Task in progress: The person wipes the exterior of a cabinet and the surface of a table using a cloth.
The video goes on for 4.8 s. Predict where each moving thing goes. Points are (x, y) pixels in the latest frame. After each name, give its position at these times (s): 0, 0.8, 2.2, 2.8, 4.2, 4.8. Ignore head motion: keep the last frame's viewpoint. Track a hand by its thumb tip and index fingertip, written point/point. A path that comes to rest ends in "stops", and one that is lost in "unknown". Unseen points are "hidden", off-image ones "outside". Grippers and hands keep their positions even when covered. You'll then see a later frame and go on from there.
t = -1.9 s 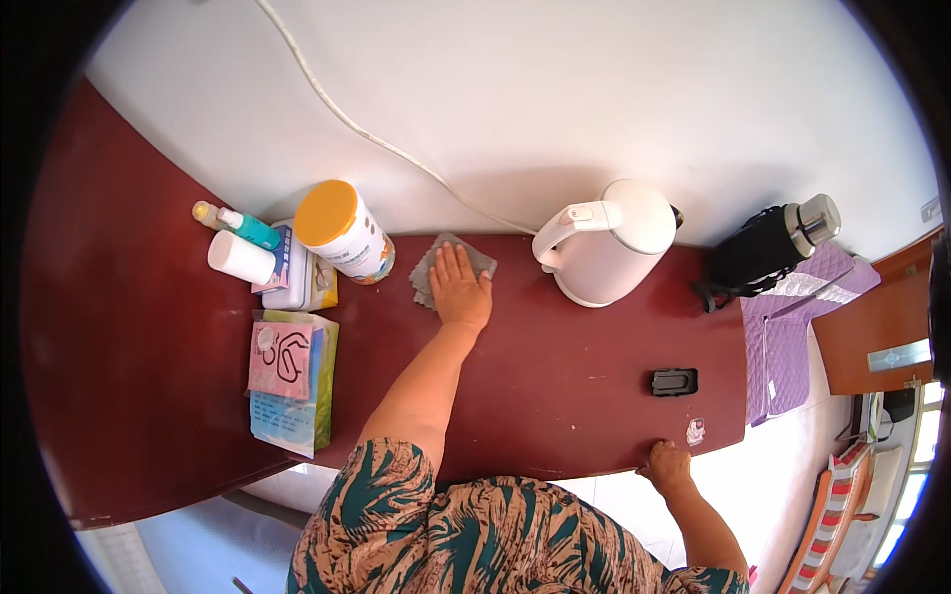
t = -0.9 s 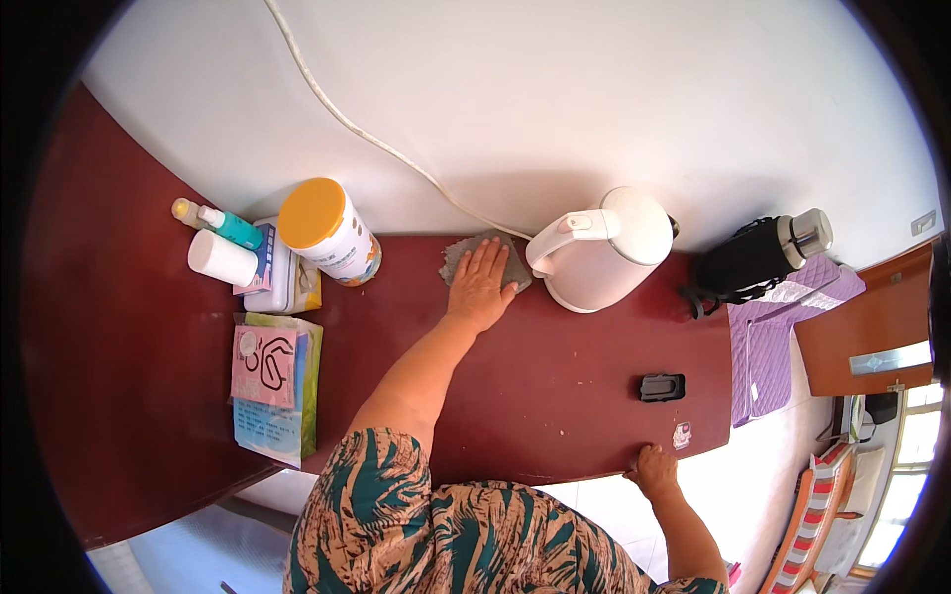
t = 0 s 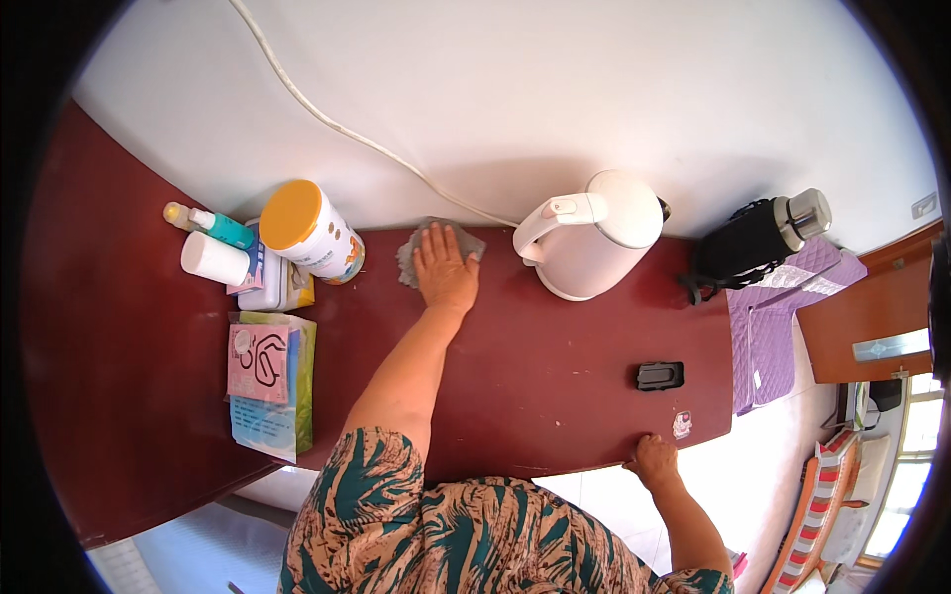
gray cleaning cloth: (438, 254) (395, 259) (496, 347) (365, 448) (576, 404) (581, 409)
small black plastic holder: (660, 376) (660, 376) (660, 376) (660, 376) (649, 366) (471, 400)
left hand: (472, 256)/(446, 228) (426, 258)/(397, 233) (527, 350)/(507, 321) (391, 425)/(356, 411) (600, 419)/(596, 377) (449, 427)/(395, 408)
right hand: (624, 468)/(647, 446) (623, 467)/(647, 447) (618, 454)/(641, 430) (615, 451)/(636, 427) (657, 379)/(660, 339) (489, 408)/(482, 371)

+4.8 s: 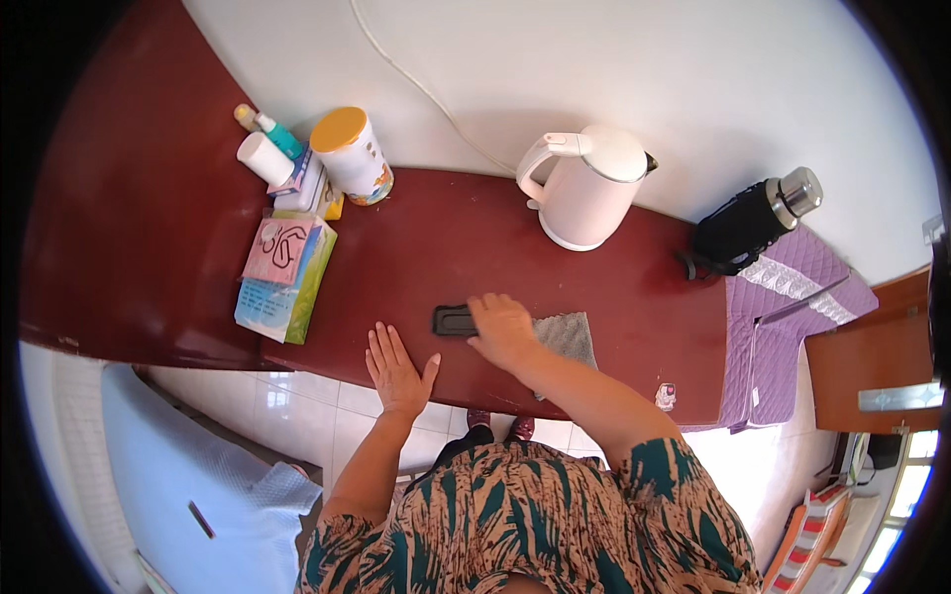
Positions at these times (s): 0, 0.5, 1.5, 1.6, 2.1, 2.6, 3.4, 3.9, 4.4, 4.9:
gray cleaning cloth: (563, 345) (563, 345) (655, 318) (650, 328) (628, 236) (609, 239) (606, 243) (602, 250) (660, 242) (635, 270)
small black plastic holder: (458, 321) (426, 323) stops
left hand: (434, 356)/(387, 327) (444, 366)/(386, 329) (512, 325)/(500, 292) stops
right hand: (475, 341)/(474, 303) (448, 348)/(451, 292) (621, 338)/(644, 310) (617, 345)/(636, 318) (622, 236)/(616, 236) (598, 244)/(603, 243) (595, 241)/(598, 243) (593, 245)/(594, 247) (641, 255)/(645, 249) (595, 298)/(614, 264)

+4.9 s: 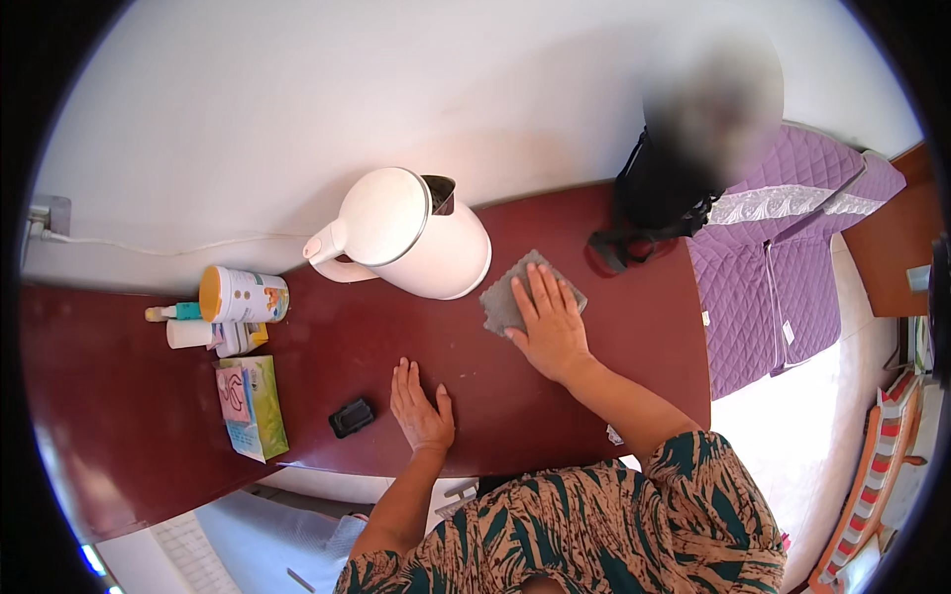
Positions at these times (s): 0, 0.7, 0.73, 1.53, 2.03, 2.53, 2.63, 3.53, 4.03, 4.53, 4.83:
gray cleaning cloth: (530, 296) (556, 225) (558, 223) (487, 401) (551, 414) (622, 373) (591, 382) (644, 382) (425, 428) (603, 379) (551, 391)
left hand: (440, 389)/(413, 364) (439, 389)/(412, 364) (439, 389)/(412, 365) (436, 381)/(412, 357) (428, 451)/(416, 428) (445, 503)/(443, 496) (455, 503)/(453, 497) (489, 524)/(486, 518) (465, 546)/(462, 544) (397, 521)/(393, 512) (374, 469)/(338, 452)
right hand: (510, 331)/(519, 283) (534, 248)/(554, 206) (537, 246)/(559, 204) (476, 431)/(474, 386) (534, 436)/(552, 399) (601, 392)/(627, 355) (576, 405)/(592, 363) (624, 399)/(639, 360) (433, 454)/(409, 425) (578, 390)/(599, 358) (530, 407)/(547, 374)

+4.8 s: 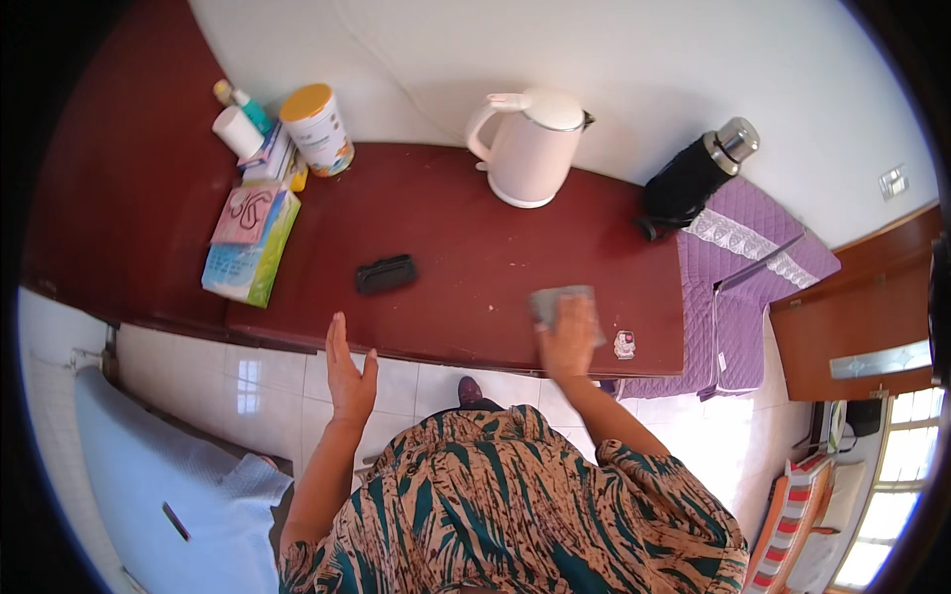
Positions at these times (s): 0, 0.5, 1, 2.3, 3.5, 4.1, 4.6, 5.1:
gray cleaning cloth: (565, 315) (617, 301) (500, 278) (424, 338) (322, 325) (249, 335) (375, 324) (324, 309)
small black plastic holder: (385, 273) (385, 273) (389, 275) (483, 266) stops
left hand: (368, 355)/(341, 316) (380, 312)/(363, 263) (380, 301)/(366, 254) (384, 345)/(357, 307) (305, 483)/(302, 478) (343, 538)/(343, 538) (318, 506)/(313, 500) (303, 479)/(304, 476)
right hand: (540, 329)/(566, 298) (599, 316)/(618, 288) (486, 306)/(493, 266) (425, 373)/(403, 333) (331, 355)/(307, 321) (262, 359)/(237, 333) (384, 352)/(367, 314) (328, 340)/(312, 303)

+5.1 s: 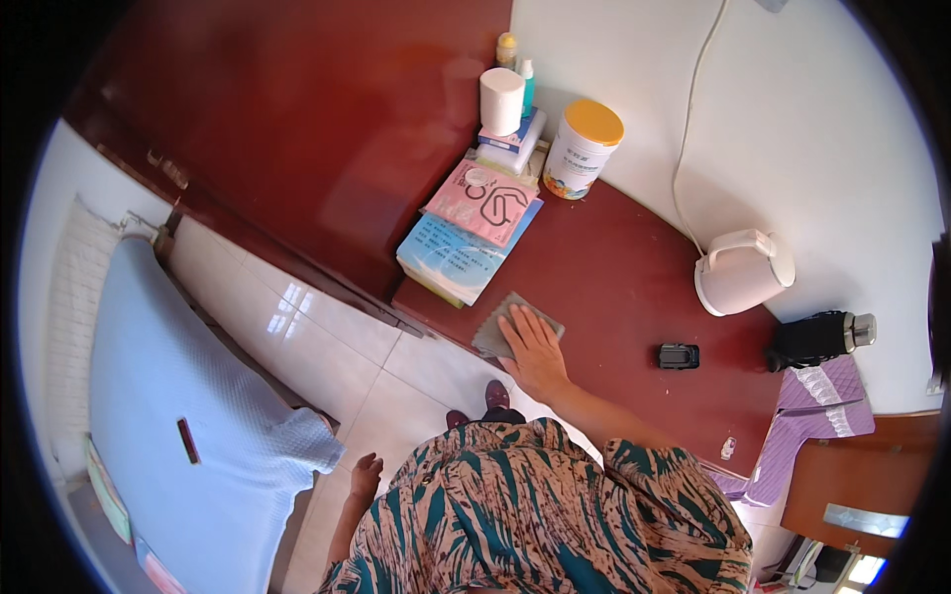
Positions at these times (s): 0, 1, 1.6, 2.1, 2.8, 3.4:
gray cleaning cloth: (516, 328) (629, 262) (534, 332) (341, 236) (410, 174) outside
left hand: (379, 459)/(376, 453) (391, 454)/(384, 450) (347, 434)/(343, 424) (324, 444)/(323, 447) (330, 421)/(329, 420) (320, 408)/(311, 401)
right hand: (506, 358)/(507, 317) (611, 266)/(632, 243) (516, 343)/(530, 314) (326, 265)/(362, 205) (399, 167)/(430, 150) (264, 37)/outside

